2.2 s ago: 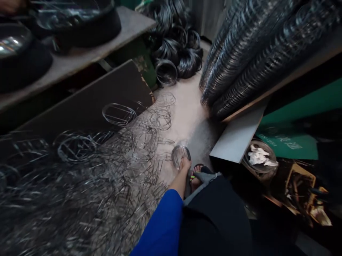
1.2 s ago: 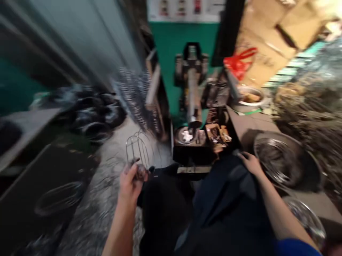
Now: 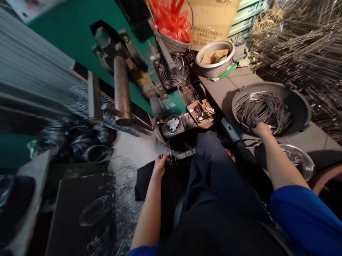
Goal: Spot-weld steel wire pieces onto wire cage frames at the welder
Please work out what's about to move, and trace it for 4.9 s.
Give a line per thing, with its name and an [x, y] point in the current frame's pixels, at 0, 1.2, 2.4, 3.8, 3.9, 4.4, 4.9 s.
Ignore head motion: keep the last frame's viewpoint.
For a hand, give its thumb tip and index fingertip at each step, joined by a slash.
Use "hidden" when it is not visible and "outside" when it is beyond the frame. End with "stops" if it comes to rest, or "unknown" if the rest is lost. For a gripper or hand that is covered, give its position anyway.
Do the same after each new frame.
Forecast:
round wire cage frame: [167, 154] [157, 161] [142, 163] [146, 151] [147, 149] [148, 144] [144, 142]
U-shaped steel wire: hidden hidden [168, 147] [159, 141] [158, 141] [158, 137] [159, 134]
left hand: [170, 152]/[167, 156] [159, 157]/[159, 159] [142, 167]/[144, 163] [148, 157]/[144, 148] [149, 156]/[144, 147] [149, 148]/[144, 141] [146, 145]/[141, 138]

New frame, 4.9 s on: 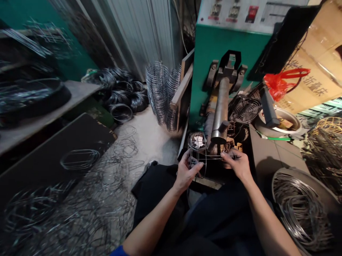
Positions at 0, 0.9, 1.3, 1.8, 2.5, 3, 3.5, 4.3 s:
U-shaped steel wire: [212, 157] [214, 154] [215, 153] [216, 153] [214, 152] [219, 154] [220, 155] [223, 166]
left hand: [203, 163]/[193, 147] [204, 158]/[195, 145] [204, 157]/[196, 145] [204, 157]/[196, 144] [205, 156]/[196, 145] [207, 159]/[200, 147] [206, 158]/[198, 146] [201, 171]/[193, 156]
right hand: [222, 154]/[231, 162] [223, 150]/[233, 159] [223, 149]/[233, 158] [224, 149]/[236, 157] [224, 148]/[236, 156] [267, 173]/[269, 173] [281, 207]/[284, 208] [330, 182]/[320, 186]

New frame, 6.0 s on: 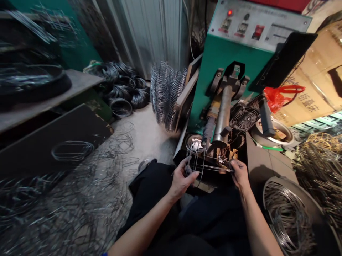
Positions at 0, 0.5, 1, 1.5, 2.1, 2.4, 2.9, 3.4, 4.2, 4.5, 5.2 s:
round wire cage frame: [196, 163] [198, 164] [199, 163] [197, 164] [180, 213] [187, 194] [194, 169] [197, 165] [198, 163] [197, 161] [198, 154]
U-shaped steel wire: [215, 169] [216, 168] [217, 167] [217, 172] [209, 202] [213, 186] [217, 163] [217, 158] [218, 160] [216, 163] [215, 156]
U-shaped steel wire: [215, 160] [216, 162] [217, 161] [217, 164] [210, 209] [212, 194] [215, 170] [216, 166] [217, 168] [215, 169] [214, 162]
left hand: [199, 171]/[191, 157] [200, 169]/[193, 155] [201, 168]/[194, 154] [200, 172]/[194, 159] [180, 215]/[179, 191] [187, 211]/[183, 190] [199, 180]/[189, 159] [201, 174]/[191, 155] [202, 171]/[194, 156] [202, 171]/[194, 156] [201, 161]/[193, 148]
right hand: [231, 160]/[235, 170] [232, 159]/[235, 167] [233, 158]/[236, 166] [235, 162]/[237, 171] [220, 200]/[218, 193] [226, 191]/[228, 194] [227, 164]/[230, 172] unknown

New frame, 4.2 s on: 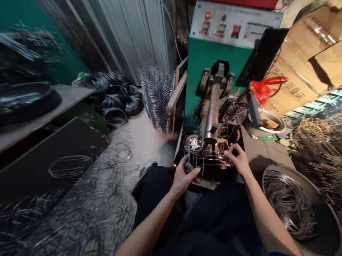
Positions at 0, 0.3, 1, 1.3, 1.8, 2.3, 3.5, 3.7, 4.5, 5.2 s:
round wire cage frame: [194, 161] [194, 158] [194, 152] [195, 151] [195, 179] [200, 226] [203, 217] [204, 218] stops
U-shaped steel wire: [213, 156] [212, 159] [210, 152] [210, 151] [217, 164] [207, 175] [207, 154] [206, 153] stops
U-shaped steel wire: [213, 163] [212, 165] [210, 158] [211, 156] [219, 176] [207, 177] [207, 156] [206, 155] stops
left hand: [199, 168]/[191, 154] [199, 168]/[190, 155] [197, 158]/[189, 147] [199, 156]/[190, 146] [197, 188]/[193, 178] [194, 178]/[197, 171] [193, 158]/[195, 161] [191, 157]/[193, 161] [189, 155]/[190, 160] [189, 155]/[191, 158]
right hand: [224, 152]/[230, 156] [220, 158]/[223, 165] [218, 150]/[222, 157] [218, 148]/[222, 155] [231, 167]/[232, 163] [210, 183]/[209, 177] [218, 163]/[215, 154] [217, 161]/[214, 152] [215, 158]/[210, 150] [215, 158]/[212, 156]

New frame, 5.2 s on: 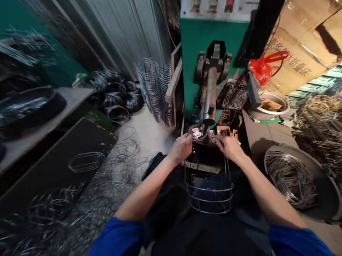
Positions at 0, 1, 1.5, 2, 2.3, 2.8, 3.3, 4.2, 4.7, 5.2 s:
round wire cage frame: [209, 193] [206, 183] [191, 168] [188, 168] [187, 168] [194, 166] [198, 168] [189, 150] [182, 146] [181, 143]
U-shaped steel wire: [206, 136] [216, 138] [216, 156] [210, 158] [209, 160] [215, 161] [212, 166] [206, 146] [199, 140] [197, 137]
U-shaped steel wire: [206, 138] [217, 141] [216, 159] [210, 161] [209, 164] [215, 164] [210, 171] [205, 152] [199, 146] [197, 143]
left hand: [191, 140]/[193, 143] [187, 186]/[191, 181] [197, 181]/[187, 168] [196, 177]/[187, 166] [196, 180]/[186, 167] [199, 178]/[189, 166] [205, 182]/[193, 164] [197, 167]/[184, 153] [191, 160]/[178, 147] [190, 156]/[177, 144]
right hand: [216, 141]/[213, 140] [236, 157]/[231, 152] [282, 194]/[281, 197] unknown

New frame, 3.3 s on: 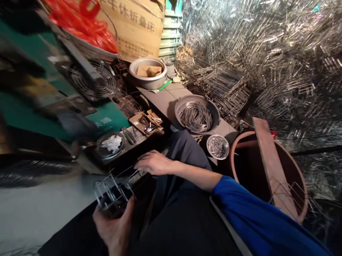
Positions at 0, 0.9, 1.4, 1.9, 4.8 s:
round wire cage frame: [113, 193] [64, 201] [46, 209] [39, 207] [86, 200]
U-shaped steel wire: [131, 173] [89, 170] [70, 174] [62, 174] [108, 163]
U-shaped steel wire: [134, 178] [96, 177] [79, 181] [72, 179] [112, 167]
small steel wire piece: hidden hidden [73, 165] [61, 163] hidden
left hand: [134, 194]/[107, 195] [102, 200]/[68, 208] [89, 202]/[51, 210] [83, 200]/[42, 211] [115, 203]/[98, 220]
right hand: [137, 170]/[135, 168] [102, 170]/[94, 174] [83, 171]/[76, 175] [75, 169]/[69, 172] unknown

